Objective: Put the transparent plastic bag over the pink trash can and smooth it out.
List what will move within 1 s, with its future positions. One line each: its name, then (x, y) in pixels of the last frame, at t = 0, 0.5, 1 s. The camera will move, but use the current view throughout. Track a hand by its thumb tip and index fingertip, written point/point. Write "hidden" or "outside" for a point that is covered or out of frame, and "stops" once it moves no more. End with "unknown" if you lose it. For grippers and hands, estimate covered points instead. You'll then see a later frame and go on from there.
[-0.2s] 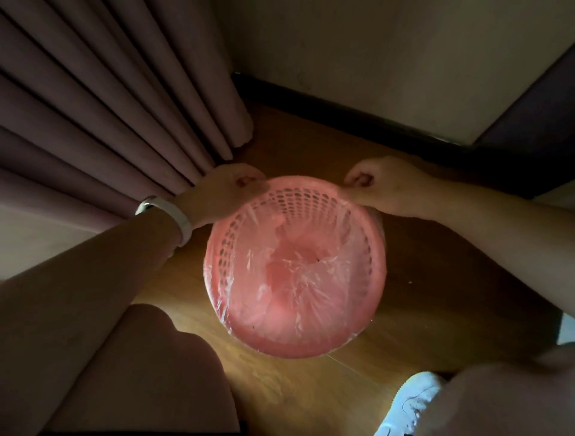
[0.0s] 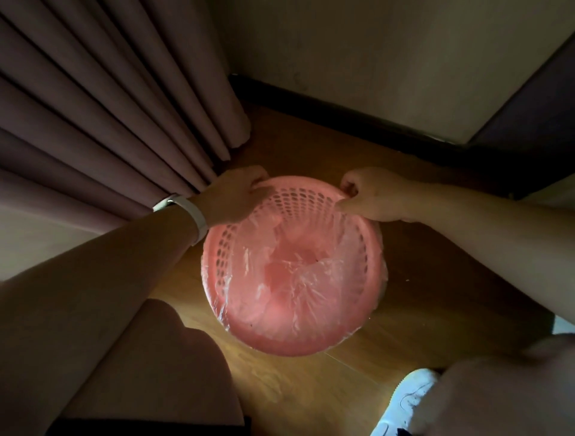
pink perforated trash can: (293, 265) (290, 208) (292, 193)
transparent plastic bag: (295, 273) (291, 221) (292, 205)
left hand: (273, 182)/(266, 184) (237, 161)/(232, 172) (238, 202)/(231, 201)
right hand: (335, 205)/(335, 194) (341, 159)/(350, 153) (352, 164)/(356, 161)

